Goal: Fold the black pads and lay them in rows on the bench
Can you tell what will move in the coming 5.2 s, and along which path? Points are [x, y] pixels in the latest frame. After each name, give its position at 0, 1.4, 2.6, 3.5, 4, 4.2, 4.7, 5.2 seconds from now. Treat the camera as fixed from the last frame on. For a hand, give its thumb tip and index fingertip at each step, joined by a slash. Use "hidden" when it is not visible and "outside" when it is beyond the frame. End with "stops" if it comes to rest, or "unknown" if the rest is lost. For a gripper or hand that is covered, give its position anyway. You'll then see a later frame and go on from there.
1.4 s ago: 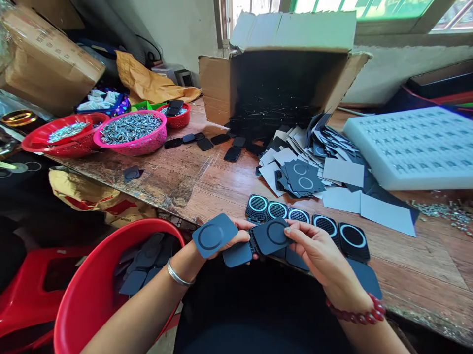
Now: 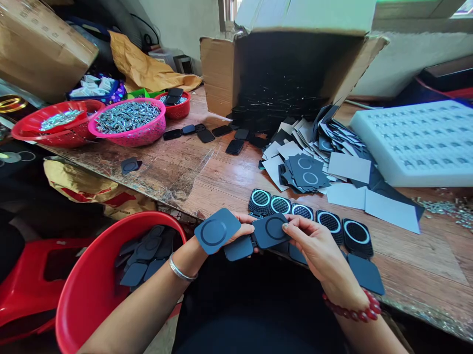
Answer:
black hinged folding pad: [252, 243] [252, 240] [190, 187] [187, 190] stops
black hinged folding pad: [259, 209] [259, 209] [259, 209] [259, 204] [252, 204] [241, 200] [242, 229] [246, 237]
black adhesive cover with ring: [271, 230] [270, 227] [196, 180] stops
black adhesive cover with ring: [217, 230] [216, 241] [177, 199] [259, 230] [307, 214] [298, 212] [268, 222] [264, 227]
left hand: [263, 230]/[270, 228] [263, 229]/[271, 227] [190, 184]/[189, 177] [255, 206]/[254, 205] [255, 221]/[251, 192] [242, 212]/[241, 196] [247, 222]/[245, 220] [251, 231]/[252, 228]
right hand: [281, 224]/[288, 233] [284, 223]/[287, 234] [253, 214]/[255, 217] [284, 268]/[262, 264] [322, 216]/[331, 212] [310, 215]/[330, 187] [277, 215]/[281, 221] [273, 219]/[276, 224]

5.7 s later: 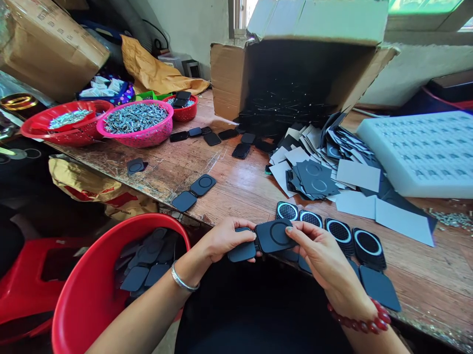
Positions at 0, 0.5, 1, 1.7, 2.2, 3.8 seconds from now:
black hinged folding pad: [255, 244] [257, 245] [257, 244] [256, 242] [258, 241] [263, 229]
black adhesive cover with ring: [276, 235] [277, 235] [277, 235] [275, 233] [274, 233] [272, 216]
left hand: [264, 239]/[263, 236] [265, 238]/[266, 235] [266, 237]/[266, 235] [267, 231]/[263, 232] [264, 231]/[267, 231] [269, 221]/[255, 217]
right hand: [284, 227]/[288, 234] [285, 226]/[290, 234] [284, 226]/[289, 233] [284, 226]/[290, 234] [286, 226]/[291, 236] [370, 232]/[334, 241]

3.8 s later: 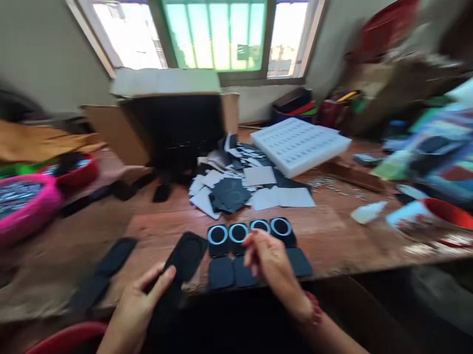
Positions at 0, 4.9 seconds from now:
black and white backing sheet: [297, 198] [270, 187]
left hand: [178, 267]/[174, 266] [178, 332]/[180, 340]
right hand: [250, 231]/[242, 249] [285, 188]/[283, 194]

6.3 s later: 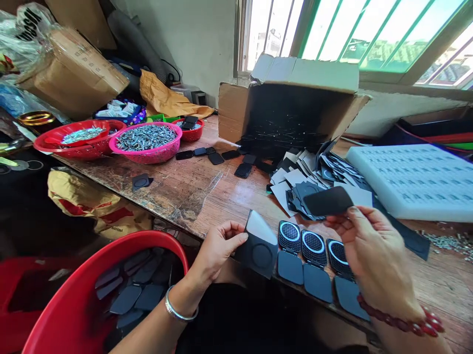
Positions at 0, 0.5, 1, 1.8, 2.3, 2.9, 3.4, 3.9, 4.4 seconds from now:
black adhesive cover with ring: [327, 202] [227, 254] [236, 259] [252, 266] [234, 247] [356, 337] [310, 286] [296, 316] [261, 284]
black adhesive cover with ring: [256, 256] [276, 250] [302, 258] [299, 266] [354, 311] hidden outside [394, 352] [318, 274]
black and white backing sheet: [258, 243] [270, 230] [275, 236] [283, 246] [264, 231] outside outside hidden hidden
left hand: [257, 238]/[249, 232] [279, 234]/[272, 221] unknown
right hand: [337, 207]/[338, 210] [284, 269]/[278, 247] [320, 251]/[312, 242] [327, 277]/[312, 261] [398, 324]/[402, 328] unknown

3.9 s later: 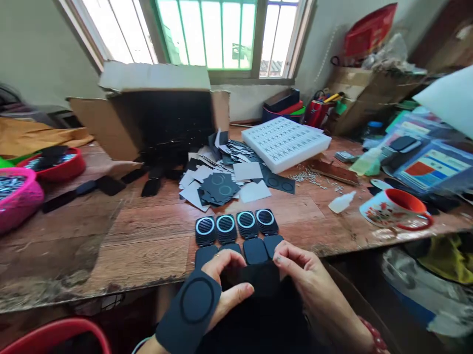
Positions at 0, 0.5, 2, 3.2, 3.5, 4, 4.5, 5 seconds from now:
black hinged folding pad: [205, 244] [205, 244] [204, 274] [205, 277] [203, 277] [200, 277] [200, 276] [200, 281]
black adhesive cover with ring: [190, 311] [159, 305] [154, 278] [158, 280] [157, 280] [157, 284] [151, 293] [150, 300]
black adhesive cover with ring: [260, 279] [222, 254] [229, 254] [230, 258] [230, 259] [229, 259] [227, 260] [227, 264]
left hand: [248, 283]/[243, 270] [206, 257]/[209, 254] [208, 261]/[217, 256] [210, 262]/[219, 257] [209, 262]/[219, 257] [209, 261]/[217, 257] [210, 261]/[220, 256] [209, 267]/[219, 257]
right hand: [272, 254]/[277, 270] [226, 247]/[230, 251] [229, 240]/[235, 249] [229, 244]/[243, 252] [228, 244]/[242, 254] [230, 245]/[240, 256] [232, 248]/[236, 258] [229, 250]/[237, 262]

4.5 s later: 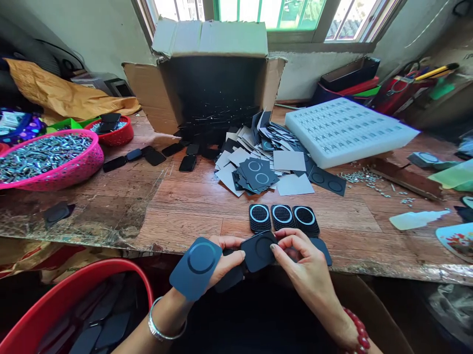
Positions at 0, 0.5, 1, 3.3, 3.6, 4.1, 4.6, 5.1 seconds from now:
black hinged folding pad: [244, 265] [243, 270] [241, 270] [136, 220] stops
black hinged folding pad: [261, 227] [261, 227] [261, 227] [232, 244] [225, 265] [224, 263] stops
black adhesive cover with ring: [196, 268] [194, 274] [186, 280] [205, 352] [243, 248] [238, 251] stops
black adhesive cover with ring: [259, 251] [259, 254] [260, 251] [144, 207] stops
left hand: [254, 254]/[261, 249] [251, 259]/[259, 249] [246, 259]/[251, 247] [235, 243]/[235, 235] [226, 255]/[231, 249] [223, 251]/[230, 246] [226, 250]/[232, 244] [231, 250]/[231, 246]
right hand: [273, 243]/[276, 255] [270, 245]/[276, 258] [256, 244]/[266, 242] [235, 326]/[246, 345] [255, 237]/[261, 246] [249, 242]/[249, 246] [252, 240]/[252, 242] [248, 241]/[255, 246]

